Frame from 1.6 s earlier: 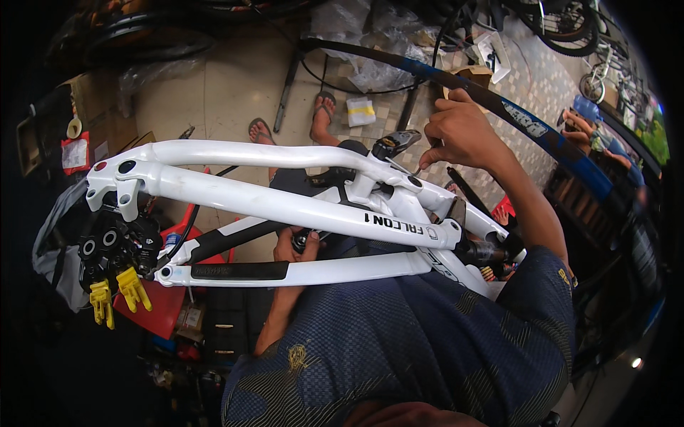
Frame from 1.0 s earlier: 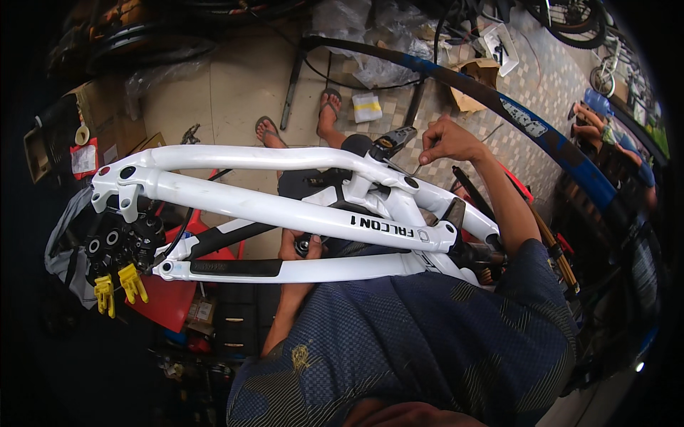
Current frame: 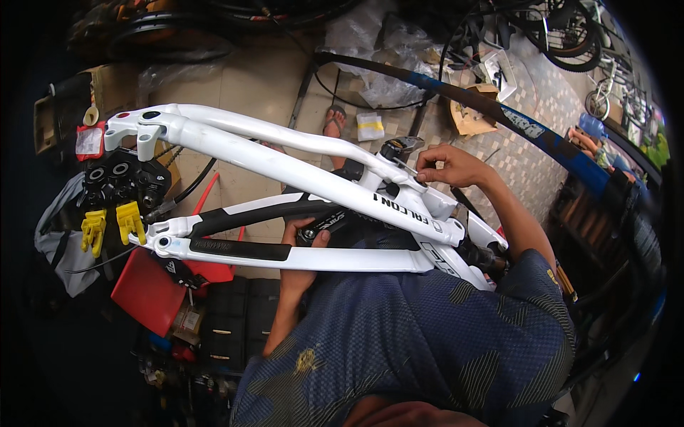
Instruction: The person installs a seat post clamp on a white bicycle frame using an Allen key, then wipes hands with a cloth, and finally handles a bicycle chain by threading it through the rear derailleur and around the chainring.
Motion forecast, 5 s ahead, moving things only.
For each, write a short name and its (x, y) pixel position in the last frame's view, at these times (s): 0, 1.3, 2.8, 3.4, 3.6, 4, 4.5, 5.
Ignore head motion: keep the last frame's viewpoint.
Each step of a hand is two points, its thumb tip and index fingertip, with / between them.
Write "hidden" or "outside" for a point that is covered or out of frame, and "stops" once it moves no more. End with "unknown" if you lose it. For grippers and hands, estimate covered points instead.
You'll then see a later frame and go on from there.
black bicycle crank arms: (400, 148) (358, 132) (358, 149) (351, 137) (351, 138) (356, 135) (360, 137) (363, 141)
left hand: (325, 232)/(314, 222) (388, 213)/(385, 204) (380, 206)/(388, 204) (364, 206)/(376, 203) (359, 207)/(371, 204) (376, 202)/(387, 202) (380, 202)/(390, 202) (382, 205)/(393, 206)
right hand: (420, 180)/(425, 175) (431, 171)/(432, 166) (431, 179)/(438, 193) (418, 171)/(425, 184) (417, 170)/(426, 183) (425, 179)/(438, 176) (433, 174)/(434, 171) (434, 172)/(436, 169)

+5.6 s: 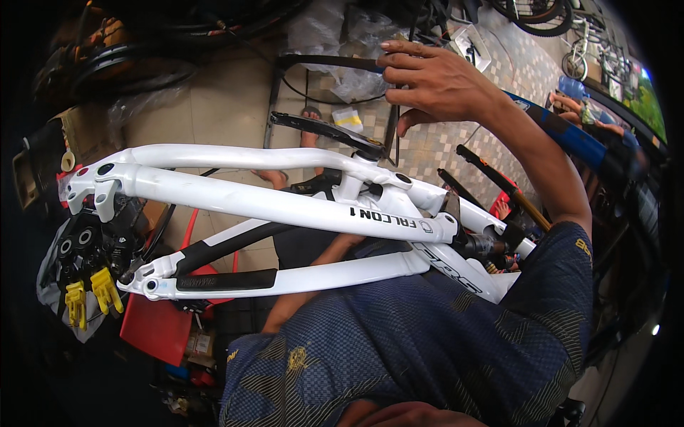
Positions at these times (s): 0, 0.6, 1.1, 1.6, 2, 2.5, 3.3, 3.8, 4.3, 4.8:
metal Allen key: (394, 137) (384, 137) (401, 139) (405, 144) hidden hidden (258, 334) (268, 371) hidden hidden
black bicycle crank arms: (326, 131) (335, 127) (346, 123) (342, 129) (327, 237) (309, 394) hidden hidden hidden hidden
left hand: (374, 210)/(385, 209) (385, 220)/(394, 218) (384, 221)/(392, 219) (387, 234)/(391, 221) (387, 213)/(387, 206) (255, 215)/(254, 203) (272, 301)/(290, 291) (299, 327)/(301, 325) (334, 387)/(336, 387) (352, 391)/(353, 392)
right hand: (404, 124)/(400, 95) (389, 113)/(397, 84) (416, 126)/(438, 106) (418, 131)/(443, 109) (395, 159)/(415, 142) unknown

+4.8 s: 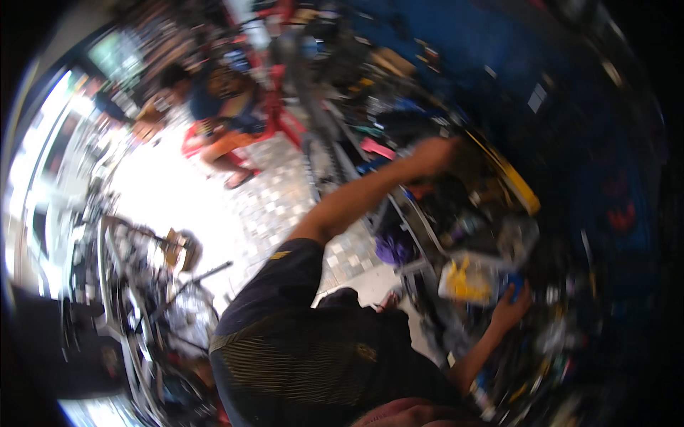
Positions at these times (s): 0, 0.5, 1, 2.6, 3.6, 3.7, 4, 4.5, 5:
olive green cloth: (466, 162) (432, 167) (281, 382) (268, 424) (272, 422) outside (269, 411) (267, 393) (280, 410)
left hand: (449, 154)/(454, 146) (442, 157)/(422, 143) (259, 349)/(255, 344) (272, 397)/(256, 393) (260, 397)/(244, 392) (250, 407)/(242, 397) (265, 389)/(263, 380) (276, 376)/(274, 367) (271, 391)/(267, 375)
right hand: (512, 285)/(525, 278) (400, 194)/(429, 146) (279, 340)/(284, 335) outside (274, 422)/(243, 421) outside/(243, 420) (269, 421)/(266, 410) (265, 404)/(261, 391) outside/(277, 404)

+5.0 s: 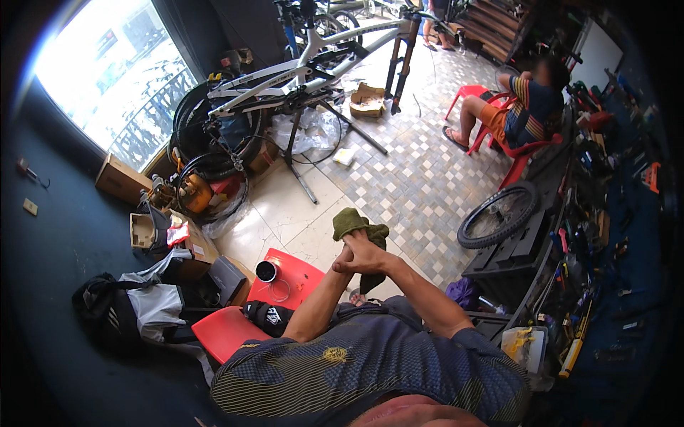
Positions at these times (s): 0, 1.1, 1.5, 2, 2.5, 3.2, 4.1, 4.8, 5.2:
olive green cloth: (359, 233) (358, 233) (351, 227) (361, 218) (381, 235) (371, 226) (357, 235) (382, 243) (428, 235)
left hand: (357, 219)/(370, 212) (366, 217)/(374, 214) (372, 238)/(373, 220) (368, 216)/(380, 210) (388, 225)/(400, 221) (367, 221)/(382, 214) (400, 243)/(393, 220) (401, 232)/(414, 236) (419, 247)/(428, 258)
right hand: (334, 269)/(341, 230) (375, 247)/(373, 227) (374, 246)/(370, 227) (364, 249)/(375, 204) (379, 218)/(372, 219) (358, 250)/(362, 227) (397, 239)/(385, 198) (408, 228)/(408, 227) (470, 219)/(463, 220)

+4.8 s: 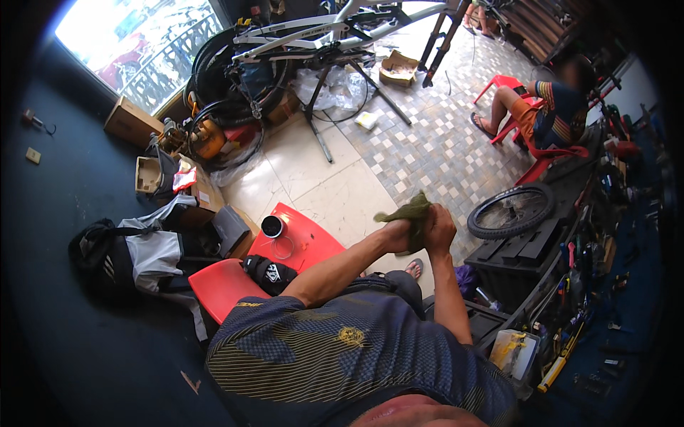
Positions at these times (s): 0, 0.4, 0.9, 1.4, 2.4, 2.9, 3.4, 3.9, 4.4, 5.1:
olive green cloth: (410, 219) (458, 220) (567, 315) (557, 311) hidden hidden hidden hidden hidden hidden
bicycle chain: hidden hidden hidden hidden (254, 113) (254, 113) (273, 123) (279, 120) (282, 115) (282, 111)
left hand: (424, 209)/(436, 216) (441, 229)/(447, 242) (370, 240)/(367, 242) (366, 221)/(364, 244) (280, 117)/(279, 118) (264, 124)/(254, 125) (276, 129)/(276, 130) (280, 128)/(281, 126) (284, 122)/(285, 122) (282, 115)/(283, 116)
right hand: (432, 206)/(432, 206) (494, 212)/(485, 210) (587, 298)/(591, 307) (399, 235)/(404, 219) (382, 132)/(383, 128) (343, 119)/(345, 118) (305, 114)/(307, 115) (287, 126)/(287, 127) (295, 115)/(294, 118) (298, 118)/(297, 117)

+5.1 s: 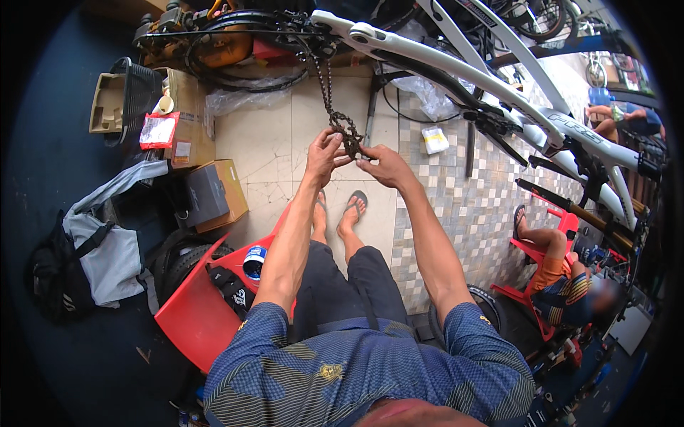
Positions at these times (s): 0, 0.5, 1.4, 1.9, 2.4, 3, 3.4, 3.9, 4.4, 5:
bicycle chain: (344, 130) (344, 137) (346, 143) (345, 139) (346, 113) (355, 100) (376, 94) (369, 102) (365, 117) (350, 110)
left hand: (340, 136)/(341, 131) (338, 133)/(339, 135) (339, 137)/(339, 137) (336, 136)/(337, 135) (325, 117)/(324, 113) (341, 95)/(343, 87) (368, 94)/(371, 85) (347, 101)/(365, 80) (354, 124)/(355, 114) (333, 92)/(325, 82)
right hand: (361, 160)/(361, 145) (361, 132)/(359, 137) (367, 132)/(363, 137) (371, 133)/(368, 138) (382, 125)/(385, 124) (380, 125)/(380, 118) (373, 120)/(373, 102) (389, 131)/(393, 116) (386, 116)/(385, 107) (364, 130)/(365, 122)

